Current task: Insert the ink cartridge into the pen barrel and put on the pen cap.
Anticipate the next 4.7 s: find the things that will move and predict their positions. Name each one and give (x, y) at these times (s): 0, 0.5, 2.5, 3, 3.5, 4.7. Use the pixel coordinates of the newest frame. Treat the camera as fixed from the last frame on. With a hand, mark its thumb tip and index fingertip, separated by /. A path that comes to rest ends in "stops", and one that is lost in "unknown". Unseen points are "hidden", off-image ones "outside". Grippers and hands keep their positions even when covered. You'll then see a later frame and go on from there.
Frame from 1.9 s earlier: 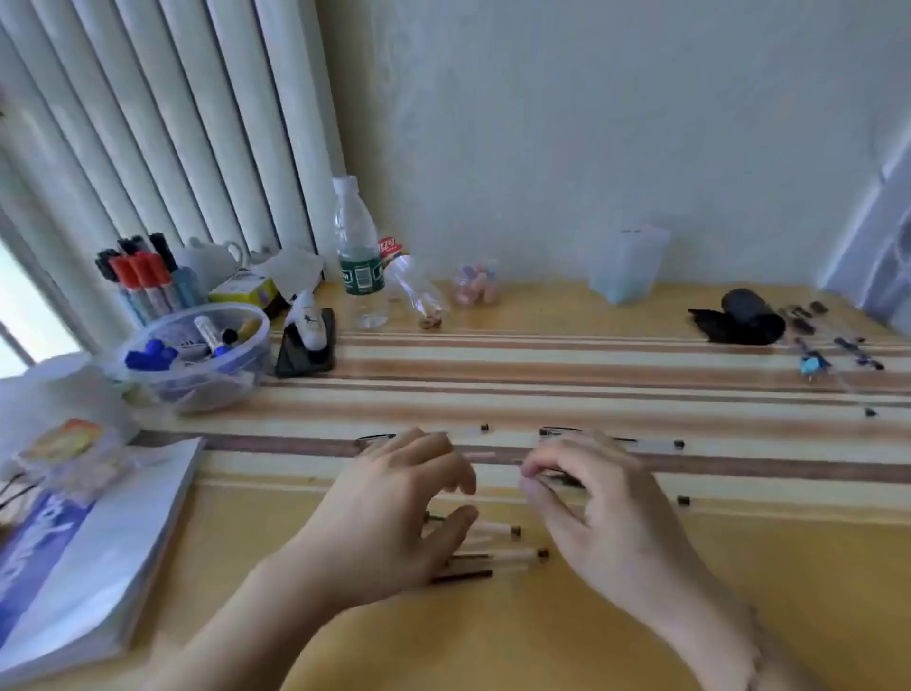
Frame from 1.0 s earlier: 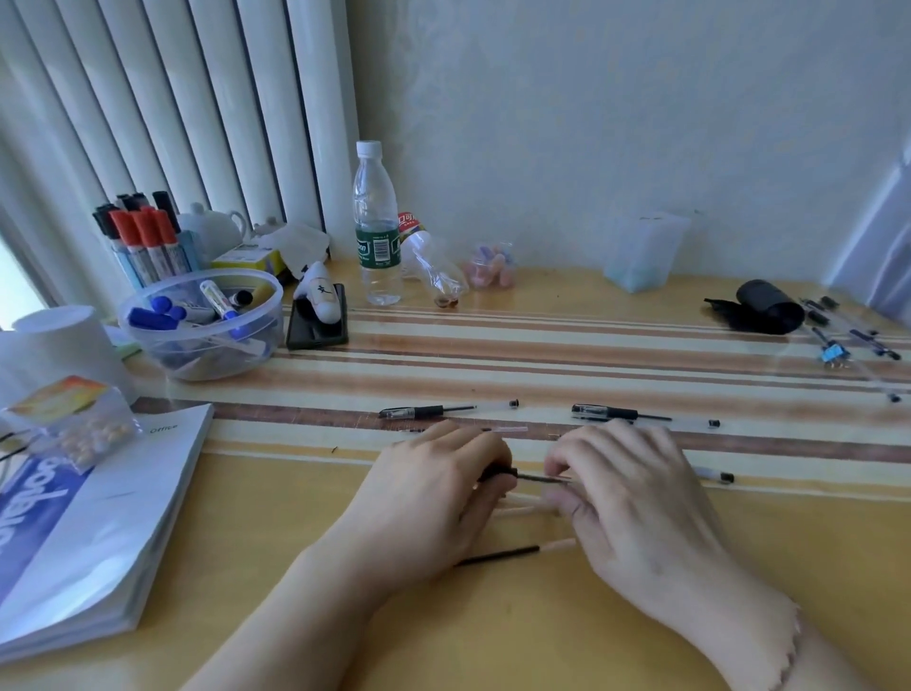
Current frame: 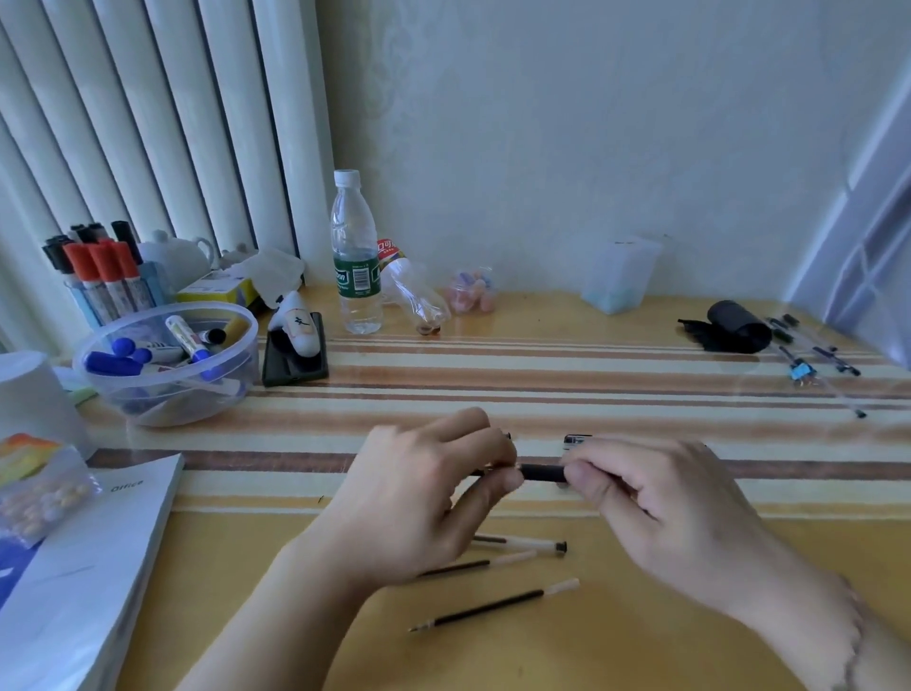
clear gel pen barrel with black grip: (564, 474) (539, 458) (552, 621) (548, 585) (597, 499) (605, 427)
black ink cartridge: (494, 606) (494, 606) (490, 600) (504, 571) (534, 470) (503, 407)
left hand: (518, 466)/(511, 473) (491, 428)/(453, 476) (439, 394)/(437, 416) (467, 448)/(464, 454) (469, 465)/(479, 454) (435, 414)/(434, 421)
right hand: (575, 461)/(571, 490) (546, 442)/(541, 443) (530, 614)/(508, 613) (526, 573)/(528, 574) (573, 495)/(568, 489) (609, 433)/(598, 455)

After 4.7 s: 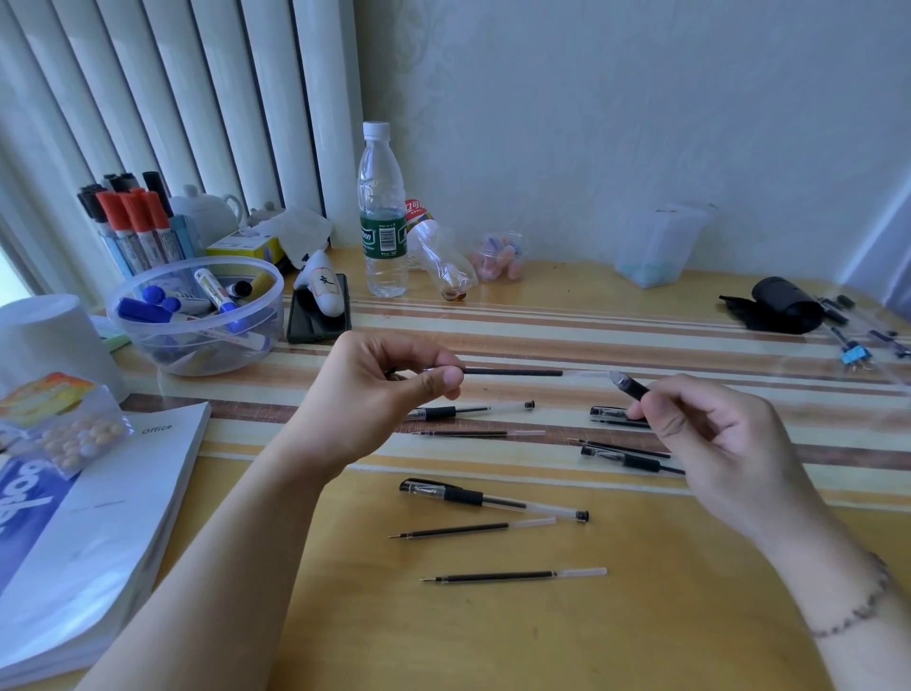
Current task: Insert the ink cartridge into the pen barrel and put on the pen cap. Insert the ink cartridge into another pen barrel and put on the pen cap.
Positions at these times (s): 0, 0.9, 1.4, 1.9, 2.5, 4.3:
clear gel pen barrel with black grip: (641, 393) (585, 437) (573, 448) (574, 441) (597, 424) (532, 576)
clear pen cap with black clip: hidden hidden hidden hidden (498, 426) (442, 584)
left hand: (460, 372)/(458, 380) (527, 437)/(534, 396) (523, 441)/(530, 400) (534, 426)/(522, 427) (494, 436)/(519, 403) (474, 508)/(478, 487)
right hand: (644, 400)/(630, 423) (593, 450)/(570, 400) (572, 474)/(555, 423) (587, 439)/(579, 469) (601, 431)/(601, 422) (532, 505)/(519, 482)

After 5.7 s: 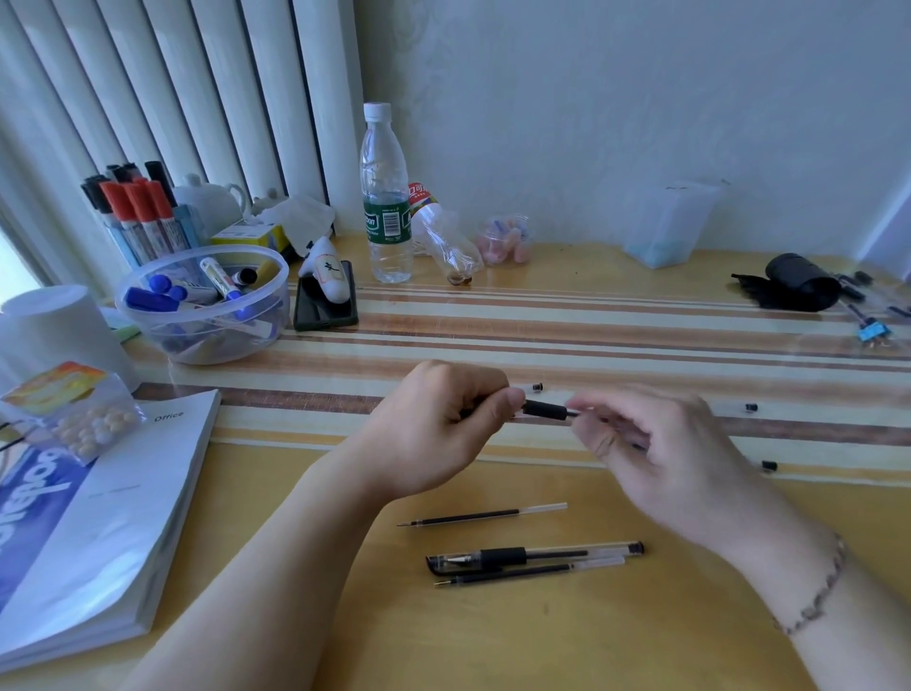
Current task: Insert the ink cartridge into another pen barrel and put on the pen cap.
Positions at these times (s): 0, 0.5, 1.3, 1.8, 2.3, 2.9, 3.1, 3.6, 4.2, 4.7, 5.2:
clear gel pen barrel with black grip: (567, 413) (585, 410) (586, 444) (568, 485) (640, 395) (642, 395) (644, 401) (643, 365) (641, 371) (621, 412) (571, 427)
black ink cartridge: (484, 516) (484, 516) (484, 516) (482, 518) (560, 389) (562, 387) (556, 388) (533, 342) (536, 360) (543, 412) hidden
black ink cartridge: hidden (514, 393) (496, 436) (478, 493) stops
left hand: (522, 385)/(489, 433) (488, 385)/(490, 405) (458, 333)/(464, 347) (471, 362)/(478, 360) (470, 381)/(491, 378) (485, 380)/(499, 381) (494, 382)/(499, 383) (463, 343)/(469, 357) (465, 359)/(472, 365) (513, 409)/(522, 393) (528, 418)/(546, 340)
right hand: (570, 422)/(570, 429) (588, 412)/(572, 402) (544, 455)/(540, 454) (524, 525)/(526, 510) (634, 406)/(615, 407) (644, 405)/(618, 397) (640, 413)/(613, 401) (643, 366)/(618, 362) (639, 376)/(617, 365) (612, 429)/(584, 387) (581, 430)/(552, 381)

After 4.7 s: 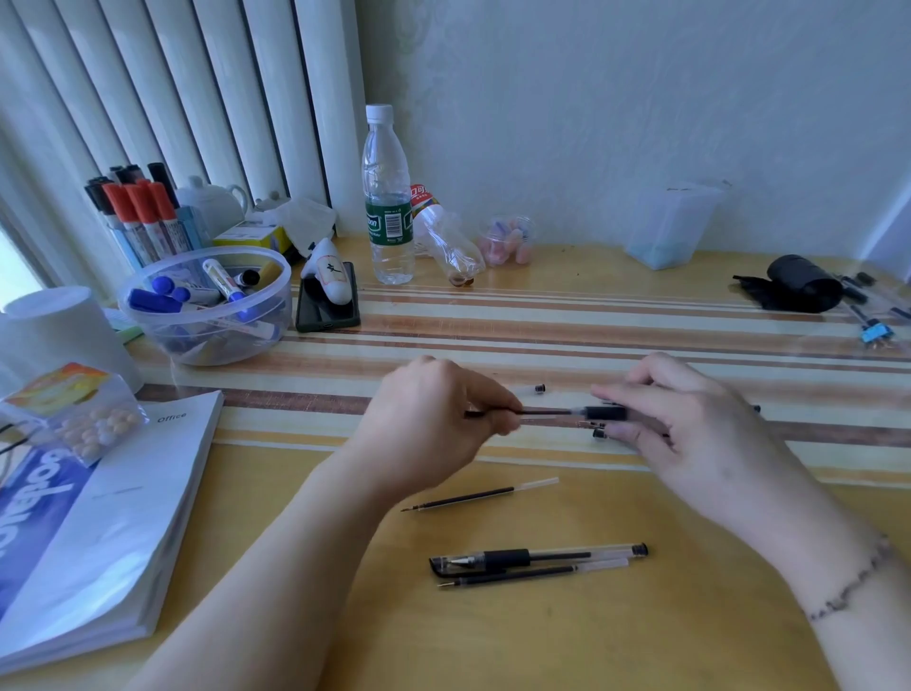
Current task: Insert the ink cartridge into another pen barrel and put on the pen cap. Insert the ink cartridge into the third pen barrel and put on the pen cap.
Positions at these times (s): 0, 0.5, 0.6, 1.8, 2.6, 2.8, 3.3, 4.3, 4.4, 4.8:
clear gel pen barrel with black grip: (623, 413) (574, 428) (571, 433) (572, 429) (620, 381) (609, 385) (513, 441) (509, 462) stops
clear gel pen barrel with black grip: (657, 443) (657, 443) (657, 443) (657, 443) (657, 443) (657, 443) (657, 443) (602, 430) (603, 431) (611, 430)
black ink cartridge: (481, 494) (481, 494) (481, 494) hidden (486, 419) (479, 419) (485, 475) stops
clear pen cap with black clip: hidden hidden hidden (519, 429) (559, 358) (546, 365) (450, 438) hidden hidden hidden
left hand: (515, 410)/(524, 395) (531, 419)/(549, 342) (529, 421)/(549, 345) (522, 430)/(555, 382) (467, 423)/(472, 409) (472, 419)/(472, 411) (440, 385)/(457, 371) (580, 449)/(576, 433) (576, 447)/(570, 447) (563, 432)/(541, 445)
right hand: (615, 430)/(587, 388) (584, 431)/(555, 383) (571, 441)/(545, 403) (578, 439)/(557, 416) (627, 393)/(613, 359) (617, 397)/(600, 361) (552, 447)/(508, 408) (580, 437)/(565, 437) (579, 435)/(559, 438) (586, 433)/(575, 451)

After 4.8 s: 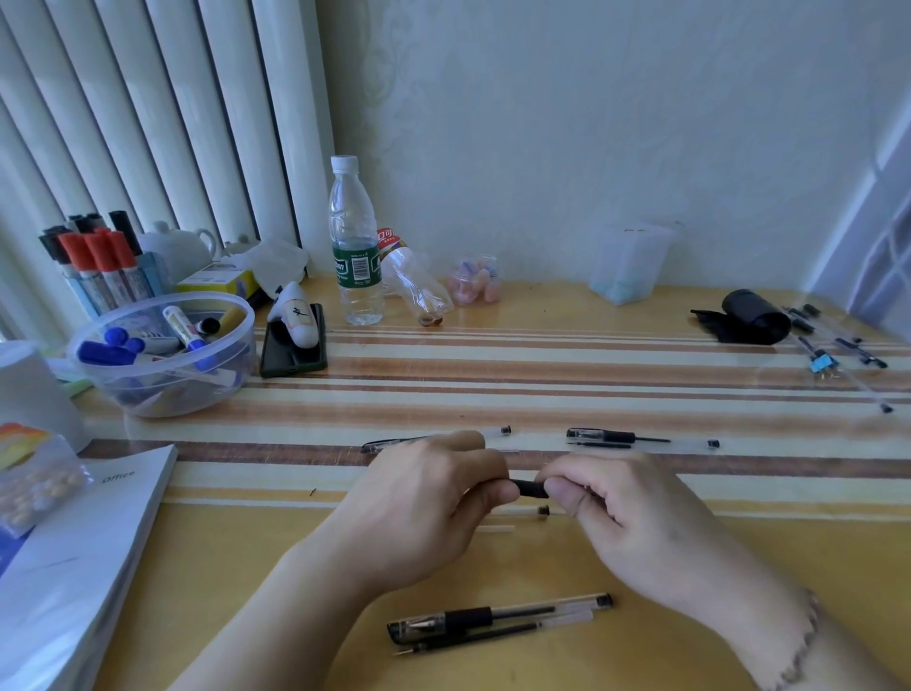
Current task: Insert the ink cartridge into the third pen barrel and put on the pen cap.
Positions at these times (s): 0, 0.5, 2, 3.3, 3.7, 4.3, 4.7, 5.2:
clear gel pen barrel with black grip: (548, 492) (534, 469) (647, 469) (619, 410) (611, 416) (612, 438) (552, 474) (559, 495)
black ink cartridge: hidden hidden (589, 470) (530, 446) (513, 411) (518, 438) hidden hidden
left hand: (520, 482)/(501, 493) (489, 434)/(464, 484) (494, 454)/(478, 473) (477, 443)/(480, 445) (456, 416)/(462, 430) (463, 436)/(466, 435) (504, 468)/(507, 418) (509, 470)/(526, 430)
right hand: (545, 480)/(536, 498) (541, 469)/(528, 479) (616, 499)/(629, 498) (629, 405)/(598, 427) (617, 426)/(601, 419) (610, 458)/(582, 430) (538, 491)/(515, 446) (564, 466)/(539, 505)

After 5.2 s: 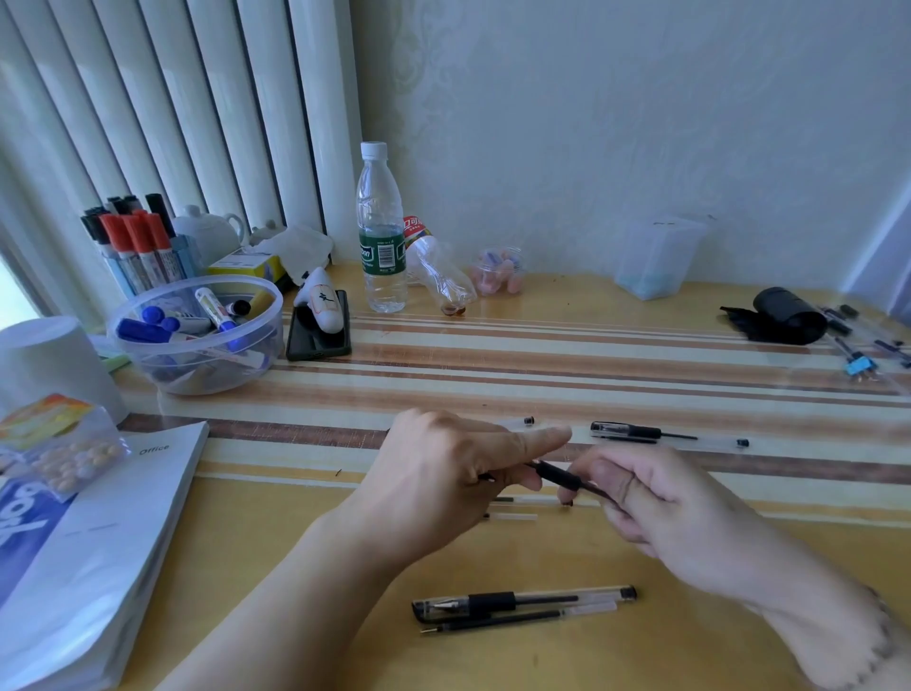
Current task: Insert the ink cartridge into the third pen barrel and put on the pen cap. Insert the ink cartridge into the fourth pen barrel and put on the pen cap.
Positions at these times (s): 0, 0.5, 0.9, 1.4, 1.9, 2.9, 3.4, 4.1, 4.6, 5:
clear gel pen barrel with black grip: (587, 486) (577, 468) (570, 473) (565, 480) (602, 437) (626, 452) (665, 497) hidden hidden hidden
clear gel pen with black grip and cap: hidden hidden hidden hidden hidden hidden (460, 428) (522, 428) (529, 465) (549, 442)
clear pen cap with black clip: hidden hidden hidden hidden (496, 422) (549, 444) (593, 494) hidden hidden (583, 495)
left hand: (536, 459)/(554, 421) (534, 470)/(530, 451) (532, 476)/(517, 453) (534, 483)/(511, 463) (467, 426)/(499, 411) (526, 430)/(527, 397) (417, 418)/(422, 404) (490, 419)/(501, 419) (520, 463)/(524, 455) (511, 432)/(478, 462)
right hand: (593, 457)/(566, 495) (566, 479)/(580, 479) (567, 474)/(583, 497) (568, 471)/(584, 511) (599, 453)/(603, 449) (614, 457)/(617, 455) (645, 508)/(656, 494) (522, 433)/(513, 424) (538, 464)/(542, 491) (550, 448)/(542, 448)

